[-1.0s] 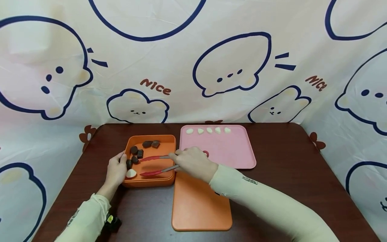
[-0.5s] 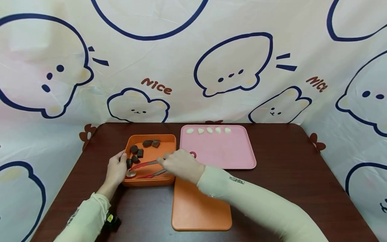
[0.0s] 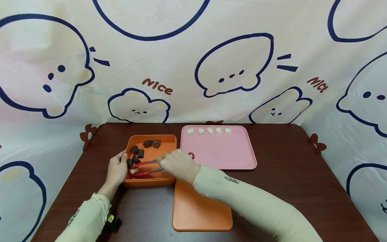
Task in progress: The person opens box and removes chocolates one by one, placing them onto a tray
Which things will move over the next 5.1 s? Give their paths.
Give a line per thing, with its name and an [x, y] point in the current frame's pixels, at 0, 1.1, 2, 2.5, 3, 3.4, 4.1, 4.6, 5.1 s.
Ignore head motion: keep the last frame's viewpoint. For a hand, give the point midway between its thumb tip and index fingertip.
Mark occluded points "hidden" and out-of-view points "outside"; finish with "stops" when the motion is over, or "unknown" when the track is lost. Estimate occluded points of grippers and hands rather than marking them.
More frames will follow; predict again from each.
red-tipped metal tongs: [155, 166] [165, 162] [186, 154] [206, 152] [222, 153] [232, 151] [245, 145] [252, 143] [250, 141]
white chocolate: [134, 171] [142, 162] [162, 147] [183, 142] [200, 140] [213, 137] hidden hidden [234, 131]
right hand: [159, 164] [171, 165] [193, 159] [211, 157] [226, 159] [235, 157] [249, 152] [254, 148] [253, 148]

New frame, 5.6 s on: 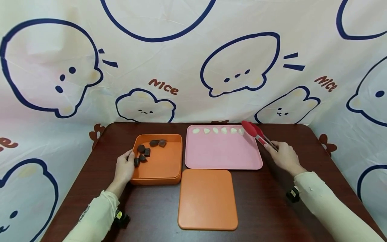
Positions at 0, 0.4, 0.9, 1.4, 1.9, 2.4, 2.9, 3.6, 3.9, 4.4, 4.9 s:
red-tipped metal tongs: [261, 137] [255, 139] [240, 143] [221, 147] [200, 151] [182, 153] [173, 154] [167, 152] [166, 152] [168, 153] [172, 152]
right hand: [263, 143] [257, 144] [243, 149] [224, 153] [205, 157] [186, 157] [175, 157] [170, 156] [170, 157] [171, 157] [176, 156]

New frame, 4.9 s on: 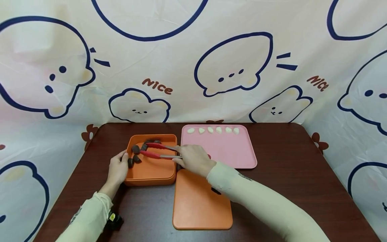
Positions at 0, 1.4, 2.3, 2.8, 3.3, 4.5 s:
red-tipped metal tongs: [167, 153] [199, 147] [213, 155] [212, 157] [214, 157] [181, 157]
rectangular dark chocolate: [145, 147] [178, 136] [192, 147] stops
right hand: [171, 156] [203, 153] [217, 161] [216, 162] [218, 163] [188, 164]

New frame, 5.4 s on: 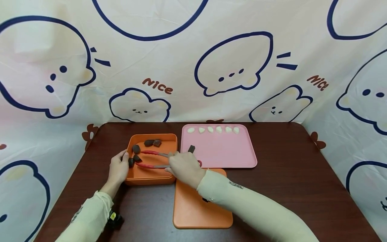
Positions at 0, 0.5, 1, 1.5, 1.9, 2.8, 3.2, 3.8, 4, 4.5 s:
red-tipped metal tongs: [161, 161] [157, 162] [160, 159] [168, 158] [173, 157] [199, 156] [214, 156] [221, 159] stops
oval dark chocolate: [137, 159] [138, 159] [139, 155] [146, 152] [149, 149] [175, 145] [191, 143] [199, 148] stops
right hand: [165, 165] [162, 166] [166, 165] [174, 164] [180, 162] [206, 164] [218, 166] [223, 167] [223, 167] [227, 167]

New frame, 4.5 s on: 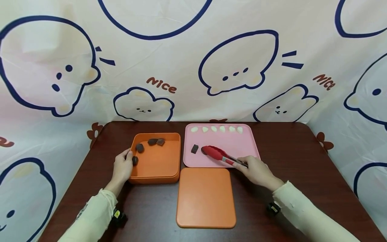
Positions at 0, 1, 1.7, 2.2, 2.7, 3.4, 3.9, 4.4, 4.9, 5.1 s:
red-tipped metal tongs: [226, 158] [221, 153] [198, 151] [184, 151] [176, 153] [174, 148] [174, 146] [176, 147] [178, 151] [180, 151]
right hand: [230, 167] [223, 158] [203, 158] [190, 158] [181, 157] [177, 151] [179, 148] [180, 150] [181, 158] [183, 159]

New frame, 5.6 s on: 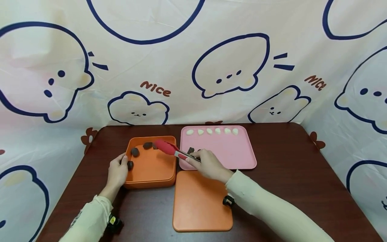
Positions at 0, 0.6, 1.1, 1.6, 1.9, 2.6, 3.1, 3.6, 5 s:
red-tipped metal tongs: [180, 154] [194, 156] [214, 157] [229, 160] [232, 161] [235, 159] [232, 157] [221, 156] [180, 161]
square brown chocolate: [155, 146] [168, 146] [187, 144] [204, 148] [208, 150] stops
right hand: [183, 162] [197, 164] [215, 164] [231, 168] [234, 169] [238, 168] [235, 165] [224, 162] [184, 164]

